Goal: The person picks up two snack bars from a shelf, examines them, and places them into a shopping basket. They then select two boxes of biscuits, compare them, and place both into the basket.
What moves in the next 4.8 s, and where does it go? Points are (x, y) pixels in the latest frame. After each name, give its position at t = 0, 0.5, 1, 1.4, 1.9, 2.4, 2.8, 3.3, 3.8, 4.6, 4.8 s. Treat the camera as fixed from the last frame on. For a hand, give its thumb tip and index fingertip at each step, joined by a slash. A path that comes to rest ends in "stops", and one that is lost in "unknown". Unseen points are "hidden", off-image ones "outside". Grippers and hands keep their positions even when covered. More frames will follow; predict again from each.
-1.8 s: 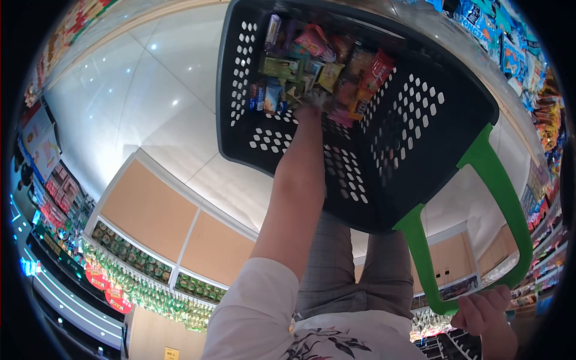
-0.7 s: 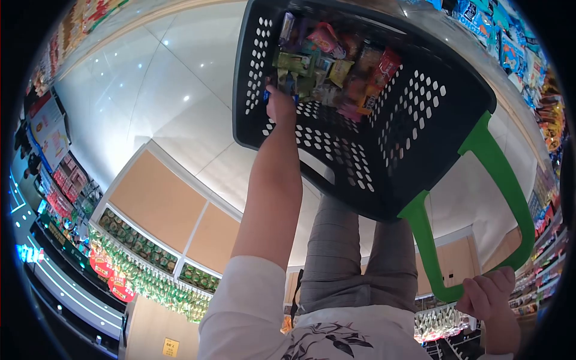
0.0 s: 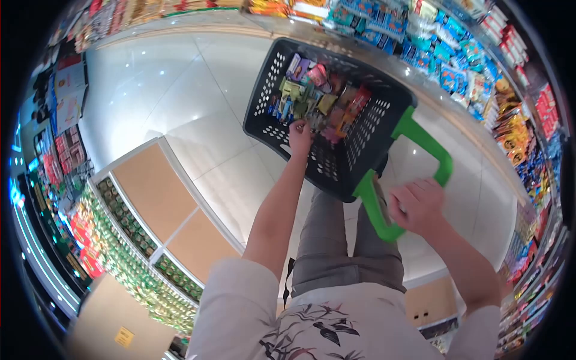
black shopping basket with green handle: (331, 117) (342, 146) (296, 181) (296, 181) (301, 172) (283, 171) (237, 167) (240, 160) (278, 145) (332, 128) (343, 117)
left hand: (308, 124)/(304, 124) (331, 216)/(333, 205) (327, 281)/(347, 279) (368, 268)/(375, 236) (393, 231)/(378, 202) (281, 250)/(282, 242) (220, 247)/(221, 237) (197, 230)/(198, 210) (206, 209)/(211, 182) (235, 169)/(237, 140) (266, 70)/(283, 112)
right hand: (397, 194)/(399, 195) (388, 204)/(396, 205) (306, 263)/(320, 254) (401, 243)/(404, 235) (393, 194)/(399, 191) (288, 241)/(298, 230) (231, 239)/(245, 237) (215, 218)/(224, 220) (222, 206)/(230, 206) (264, 172)/(264, 176) (207, 135)/(212, 136)

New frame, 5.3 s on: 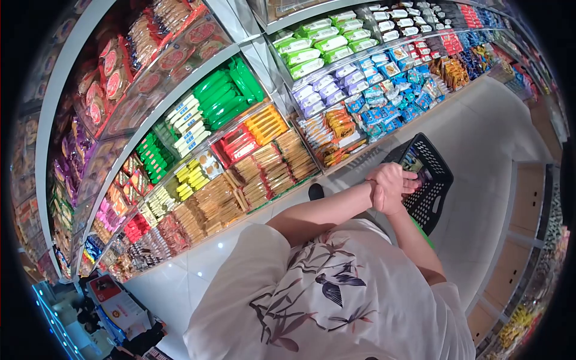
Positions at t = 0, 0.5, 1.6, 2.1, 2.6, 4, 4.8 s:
purple and white biscuit pack: hidden hidden (347, 75) (350, 101) (372, 125) (395, 144) (393, 138)
left hand: (394, 169)/(413, 174) (351, 132)/(351, 131) (323, 158)/(336, 167) (326, 148)/(322, 150) (380, 138)/(370, 118) (403, 148)/(389, 127) (374, 128)/(405, 142)
right hand: (374, 183)/(374, 177) (377, 102)/(382, 97) (338, 82)/(351, 66) (347, 109)/(355, 86) (387, 136)/(382, 127) (407, 126)/(398, 133) (407, 128)/(394, 124)

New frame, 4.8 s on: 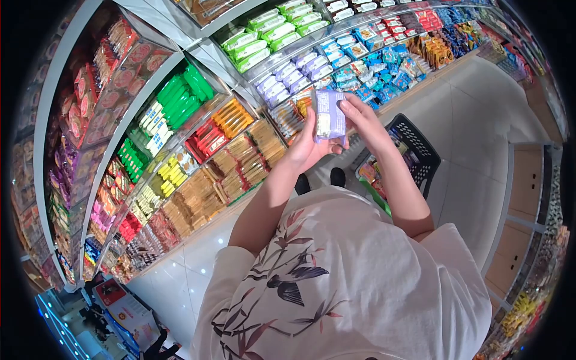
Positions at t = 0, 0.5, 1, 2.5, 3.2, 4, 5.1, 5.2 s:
purple and white biscuit pack: (329, 115) (331, 109) (334, 112) (279, 148) (276, 147) (296, 123) (305, 140) (306, 139)
green and white biscuit pack: hidden hidden hidden (265, 23) (257, 28) (325, 111) (328, 116) (328, 115)
left hand: (305, 108)/(346, 118) (325, 114)/(333, 111) (339, 129)/(322, 99) (257, 134)/(287, 134) (251, 134)/(283, 134) (266, 106)/(309, 104) (285, 125)/(318, 119) (284, 126)/(318, 117)
right hand: (341, 102)/(333, 101) (347, 107)/(340, 88) (343, 98)/(339, 93) (255, 24)/(266, 17) (259, 34)/(261, 16) (325, 117)/(327, 101) (334, 92)/(331, 101) (334, 91)/(330, 97)

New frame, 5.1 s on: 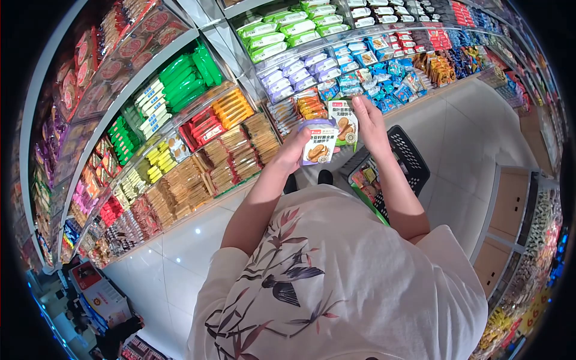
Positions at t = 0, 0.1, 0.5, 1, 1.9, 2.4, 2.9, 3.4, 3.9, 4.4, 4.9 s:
purple and white biscuit pack: (318, 142) (319, 142) (306, 136) (307, 135) (301, 122) (299, 123) (298, 126) (305, 134) (307, 143) (307, 132) (312, 126)
green and white biscuit pack: (343, 121) (343, 121) (343, 119) (341, 121) (333, 118) (332, 118) (328, 117) (327, 123) (323, 126) (335, 118) (329, 123)
left hand: (302, 125)/(331, 123) (301, 125)/(332, 121) (276, 114)/(325, 115) (274, 112)/(327, 116) (275, 100)/(315, 101) (275, 101)/(309, 102) (275, 108)/(307, 109) (304, 111)/(310, 110) (302, 113)/(319, 117) (285, 110)/(318, 113) (289, 108)/(317, 105)
right hand: (355, 99)/(347, 107) (356, 99)/(347, 103) (348, 109)/(343, 101) (356, 105)/(346, 101) (342, 111)/(327, 105) (347, 109)/(328, 109) (335, 109)/(323, 110) (327, 116)/(325, 112) (320, 119)/(321, 110) (339, 106)/(328, 107) (336, 110)/(331, 106)

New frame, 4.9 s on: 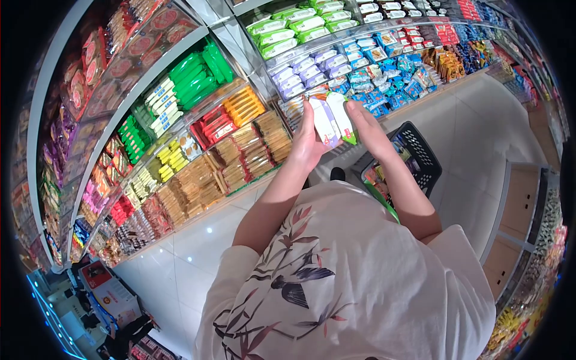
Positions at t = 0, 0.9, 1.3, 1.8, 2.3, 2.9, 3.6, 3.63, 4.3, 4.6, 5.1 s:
purple and white biscuit pack: (325, 121) (316, 121) (315, 119) (318, 117) (316, 116) (316, 117) (312, 129) (313, 129) (313, 133) (314, 133) (340, 121)
green and white biscuit pack: (342, 117) (338, 118) (336, 115) (339, 113) (338, 113) (338, 113) (373, 121) (373, 122) (367, 137) (361, 141) (361, 112)
left hand: (302, 103)/(330, 100) (292, 99)/(326, 96) (291, 102)/(323, 97) (293, 98)/(327, 95) (293, 99)/(326, 96) (292, 99)/(327, 95) (317, 105)/(335, 125) (318, 105)/(336, 125) (321, 109)/(337, 133) (322, 108)/(338, 129) (329, 102)/(342, 103)
right hand: (350, 104)/(343, 101) (345, 114)/(347, 99) (325, 135)/(346, 96) (325, 143)/(345, 93) (325, 144)/(345, 95) (325, 143)/(345, 94) (375, 139)/(368, 111) (375, 140)/(368, 112) (368, 156)/(364, 128) (364, 158)/(360, 130) (352, 123)/(366, 106)

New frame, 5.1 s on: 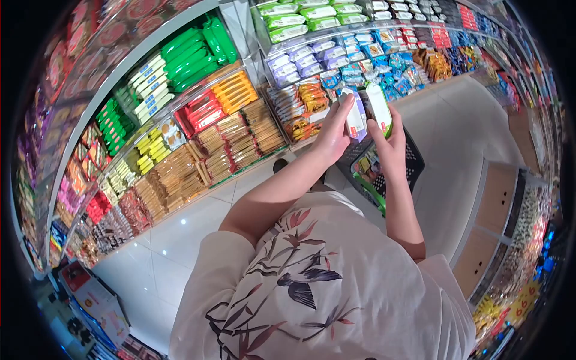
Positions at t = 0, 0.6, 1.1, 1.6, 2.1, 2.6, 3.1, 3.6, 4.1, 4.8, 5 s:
purple and white biscuit pack: (356, 115) (402, 211) (391, 185) (371, 165) (384, 160) (390, 165) (393, 163) (397, 163) (394, 161) stops
green and white biscuit pack: (378, 109) (410, 207) (395, 184) (374, 165) (387, 161) (393, 166) (396, 164) (399, 166) (394, 166) (387, 161) (388, 161)
left hand: (348, 96)/(357, 98) (391, 194)/(393, 190) (408, 203)/(406, 199) (395, 195)/(396, 191) (395, 194)/(396, 192) (395, 195)/(395, 193) (395, 195)/(396, 193) (393, 197)/(394, 194) (396, 194)/(396, 194) stops
right hand: (371, 120)/(381, 103) (404, 207)/(407, 204) (392, 185)/(396, 188) (367, 168)/(376, 169) (385, 156)/(385, 162) (391, 163)/(390, 168) (394, 160)/(392, 165) (395, 158)/(397, 170) (395, 158)/(387, 170) (393, 160)/(389, 164) (391, 159)/(389, 163)

